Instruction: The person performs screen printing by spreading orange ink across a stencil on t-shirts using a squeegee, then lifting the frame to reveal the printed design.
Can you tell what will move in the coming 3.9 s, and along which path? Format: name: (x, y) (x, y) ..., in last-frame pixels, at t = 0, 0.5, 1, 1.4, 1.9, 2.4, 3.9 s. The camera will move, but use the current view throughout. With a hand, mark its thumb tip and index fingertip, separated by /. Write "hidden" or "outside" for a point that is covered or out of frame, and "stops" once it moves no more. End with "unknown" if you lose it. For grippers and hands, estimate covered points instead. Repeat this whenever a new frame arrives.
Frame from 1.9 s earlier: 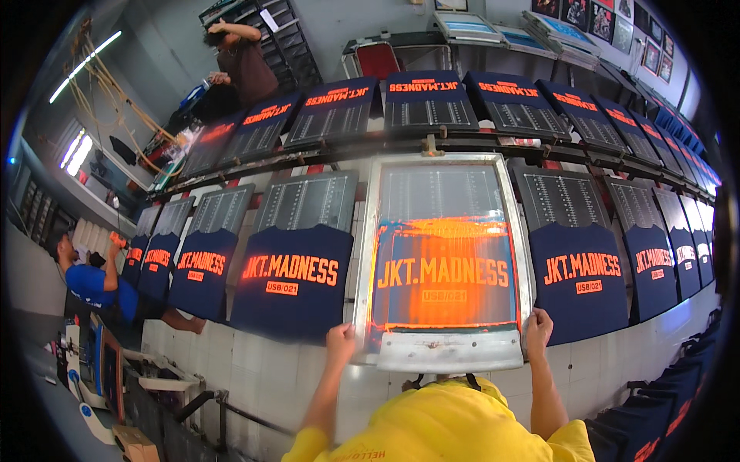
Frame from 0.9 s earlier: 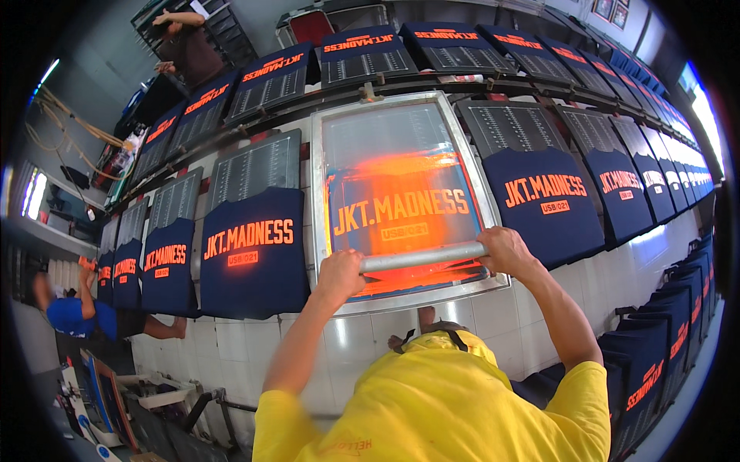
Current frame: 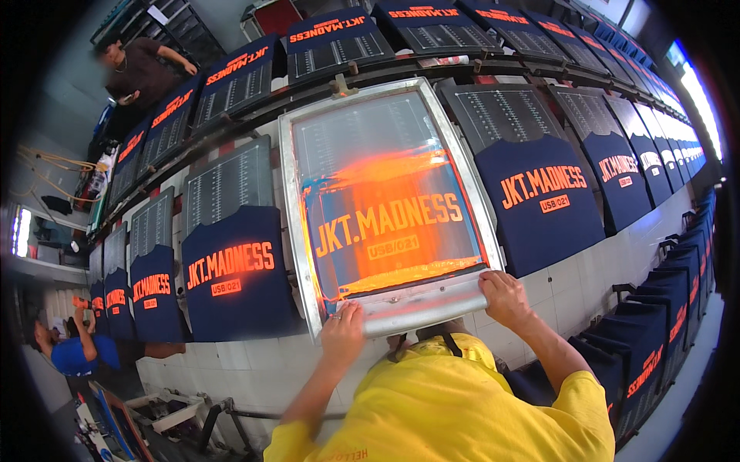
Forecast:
metal-handled squeegee: (416, 305) (400, 217) (381, 184) (397, 296) (397, 293) (378, 208) (408, 313)
left hand: (351, 323)/(359, 307) (333, 244)/(339, 229) (313, 212)/(318, 201) (325, 315)/(332, 302) (331, 311)/(335, 297) (311, 227)/(317, 215) (356, 338)/(354, 318)
right hand: (489, 290)/(484, 282) (466, 207)/(461, 199) (451, 170)/(449, 163) (472, 280)/(467, 274) (467, 281)/(462, 274) (445, 200)/(441, 192) (463, 323)/(466, 294)

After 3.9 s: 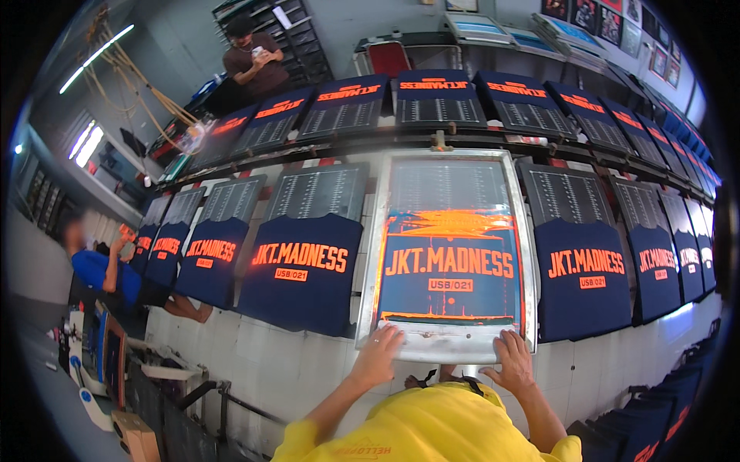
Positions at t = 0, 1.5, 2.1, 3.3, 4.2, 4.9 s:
aluminium screen printing frame: (447, 245) (450, 247) (507, 241) (584, 244) stops
metal-handled squeegee: (446, 343) (436, 349) (495, 352) (578, 330) stops
left hand: (394, 353)/(399, 335) (341, 309)/(344, 311) (391, 316)/(396, 318) (504, 312)/(505, 317) (498, 317)/(495, 318) (507, 309)/(500, 314)
right hand: (490, 366)/(500, 340) (532, 307)/(527, 311) (579, 304)/(572, 305) (632, 296)/(627, 296) (628, 299)/(624, 299) (629, 293)/(627, 288)

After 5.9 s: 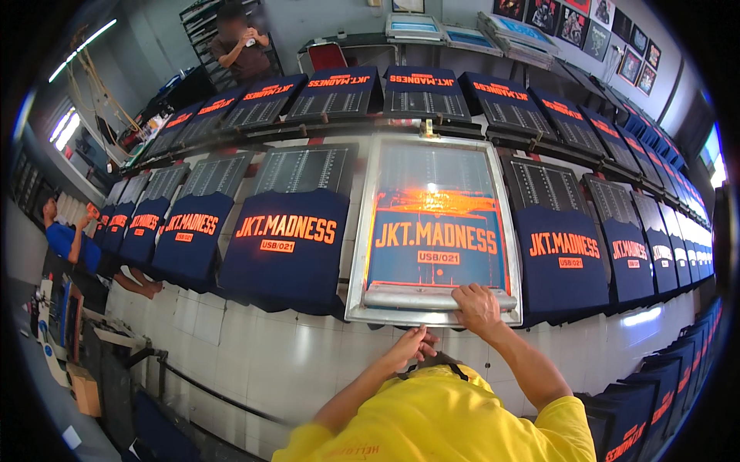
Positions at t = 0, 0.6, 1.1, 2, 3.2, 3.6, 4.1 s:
metal-handled squeegee: (438, 300) (446, 211) (463, 201) (507, 251) (443, 193) (442, 203) (437, 205)
left hand: (423, 325)/(432, 335) (422, 333)/(422, 353) stops
right hand: (459, 308)/(458, 297) (464, 222)/(465, 211) (482, 214)/(483, 205) (504, 253)/(517, 253) (473, 206)/(468, 193) (462, 210)/(457, 201) (453, 210)/(454, 203)

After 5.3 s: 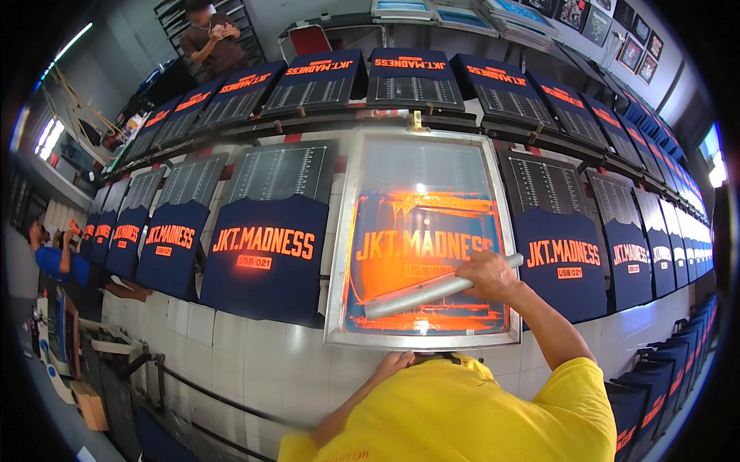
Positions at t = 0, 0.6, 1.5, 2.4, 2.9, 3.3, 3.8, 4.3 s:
metal-handled squeegee: (444, 286) (439, 207) (428, 326) (435, 330) stops
left hand: (411, 351)/(408, 366) (408, 354)/(406, 369) (406, 352)/(400, 368) (406, 353)/(410, 359) (390, 361)/(394, 363) (325, 309)/(319, 302) (323, 308)/(319, 305) (371, 351)/(375, 330)
right hand: (465, 289)/(462, 278) (454, 211)/(456, 202) (457, 335)/(457, 322) (444, 355)/(451, 333) (482, 321)/(490, 306) (510, 302)/(508, 293) (510, 303)/(509, 295) (492, 350)/(488, 325)

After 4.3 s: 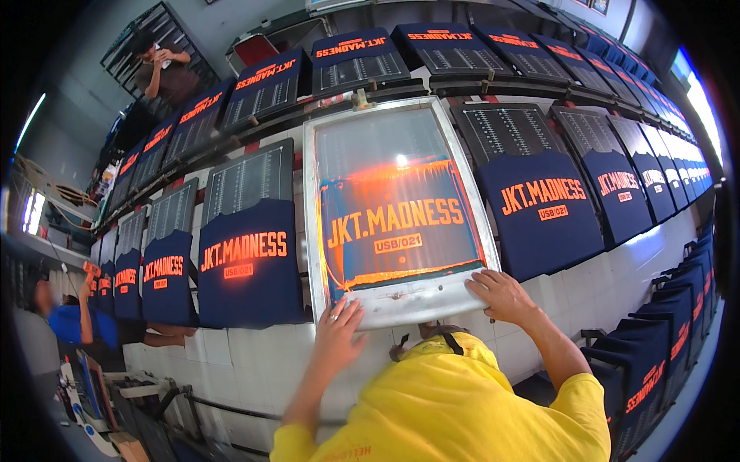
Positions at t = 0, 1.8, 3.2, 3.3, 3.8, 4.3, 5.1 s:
metal-handled squeegee: (416, 300) (408, 241) (399, 287) (397, 283) (397, 280) (397, 297) (381, 194)
left hand: (360, 332)/(359, 311) (341, 262)/(348, 246) (332, 304)/(340, 291) (330, 303)/(337, 290) (331, 296)/(337, 284) (330, 311)/(337, 298) (316, 210)/(322, 201)
right hand: (485, 307)/(473, 282) (471, 241)/(466, 227) (468, 283)/(462, 272) (468, 281)/(462, 270) (465, 275)/(460, 266) (466, 291)/(461, 282) (443, 189)/(440, 183)

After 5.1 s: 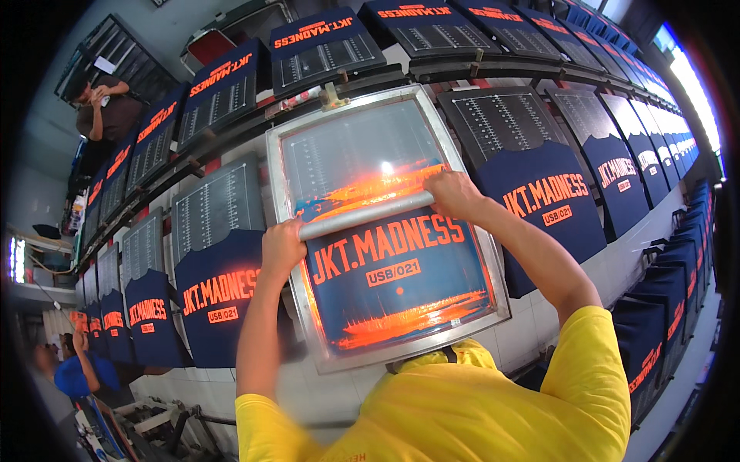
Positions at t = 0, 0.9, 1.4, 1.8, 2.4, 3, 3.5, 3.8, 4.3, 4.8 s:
aluminium screen printing frame: (379, 224) (379, 224) (379, 224) (381, 223) (376, 220) (378, 216) (382, 210) (447, 189) (525, 189) (521, 180)
metal-handled squeegee: (369, 215) (403, 318) (409, 336) (408, 336) (404, 341) (406, 331) (423, 332) (491, 312) (551, 287) (549, 270)
left hand: (296, 240)/(302, 228) (328, 341)/(332, 327) (349, 367)/(351, 350) (308, 342)/(299, 331) (299, 332)/(302, 335) (304, 318)/(308, 321) (308, 332)/(312, 330) (373, 325)/(375, 323) (472, 292)/(466, 290) (472, 278)/(467, 276)
right hand: (440, 202)/(436, 195) (481, 304)/(476, 297) (461, 347)/(468, 321) (501, 283)/(503, 271) (497, 275)/(493, 275) (502, 263)/(500, 260) (518, 257)/(514, 266) (567, 235)/(565, 246) (602, 231)/(599, 238) (597, 217)/(593, 224)

